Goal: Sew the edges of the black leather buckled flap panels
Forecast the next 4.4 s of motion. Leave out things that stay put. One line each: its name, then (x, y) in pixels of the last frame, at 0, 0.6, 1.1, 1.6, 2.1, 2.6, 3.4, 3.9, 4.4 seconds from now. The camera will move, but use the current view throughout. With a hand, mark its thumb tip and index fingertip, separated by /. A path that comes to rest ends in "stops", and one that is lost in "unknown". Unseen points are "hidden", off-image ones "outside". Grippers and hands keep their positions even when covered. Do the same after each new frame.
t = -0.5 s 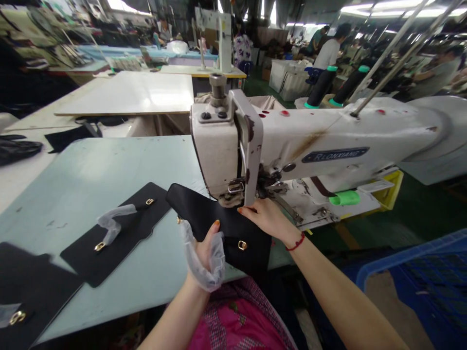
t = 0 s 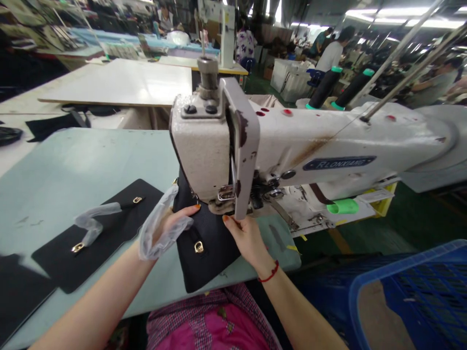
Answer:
black leather buckled flap panel: (204, 233) (195, 227) (201, 231) (200, 231) (199, 229) (196, 218) (184, 199) (179, 213) (173, 227)
left hand: (196, 207)/(194, 196) (185, 193)/(188, 188) (198, 250)/(212, 237) (211, 243)/(210, 254) (214, 245)/(212, 262) (213, 227)/(212, 244) (210, 210)/(199, 226) unknown
right hand: (224, 217)/(235, 234) (219, 240)/(211, 237) (224, 242)/(217, 251) (226, 255)/(219, 267) (225, 245)/(227, 264) (221, 228)/(220, 244) (220, 250)/(215, 262) (221, 251)/(217, 266) (229, 231)/(219, 235)

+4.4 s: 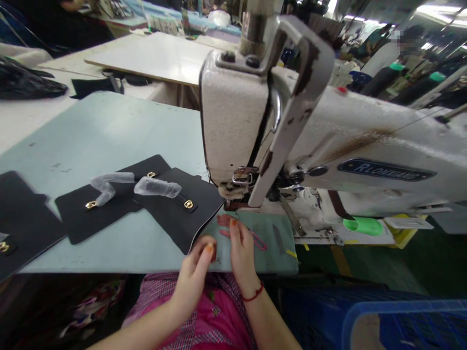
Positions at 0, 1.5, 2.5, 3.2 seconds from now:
black leather buckled flap panel: (179, 202) (169, 223) (172, 219) (171, 218)
left hand: (210, 244)/(214, 250) (203, 224)/(206, 193) (201, 220)/(207, 192) (202, 220)/(207, 194)
right hand: (231, 220)/(221, 222) (225, 221)/(230, 239) (228, 209)/(230, 229) (225, 208)/(231, 227)

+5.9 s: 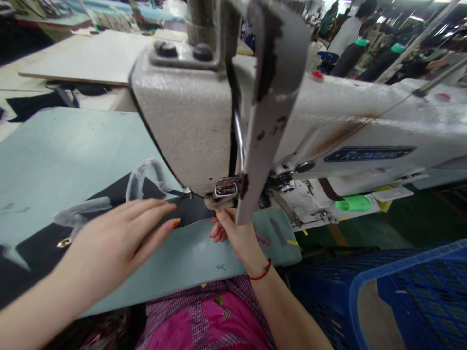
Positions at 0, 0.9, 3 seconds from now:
black leather buckled flap panel: (157, 212) (141, 221) (155, 277)
left hand: (179, 231)/(181, 216) (210, 208)/(203, 224) unknown
right hand: (217, 207)/(211, 223) (220, 229)/(215, 241) (204, 211)/(211, 233)

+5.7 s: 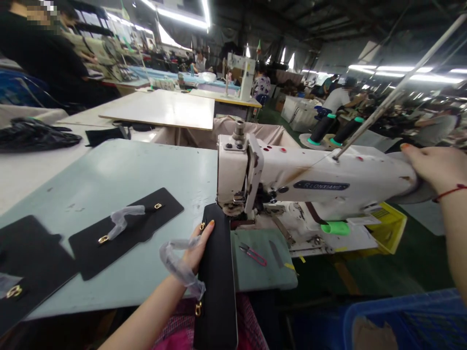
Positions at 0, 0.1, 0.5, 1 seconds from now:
black leather buckled flap panel: hidden (216, 277) (200, 275) hidden

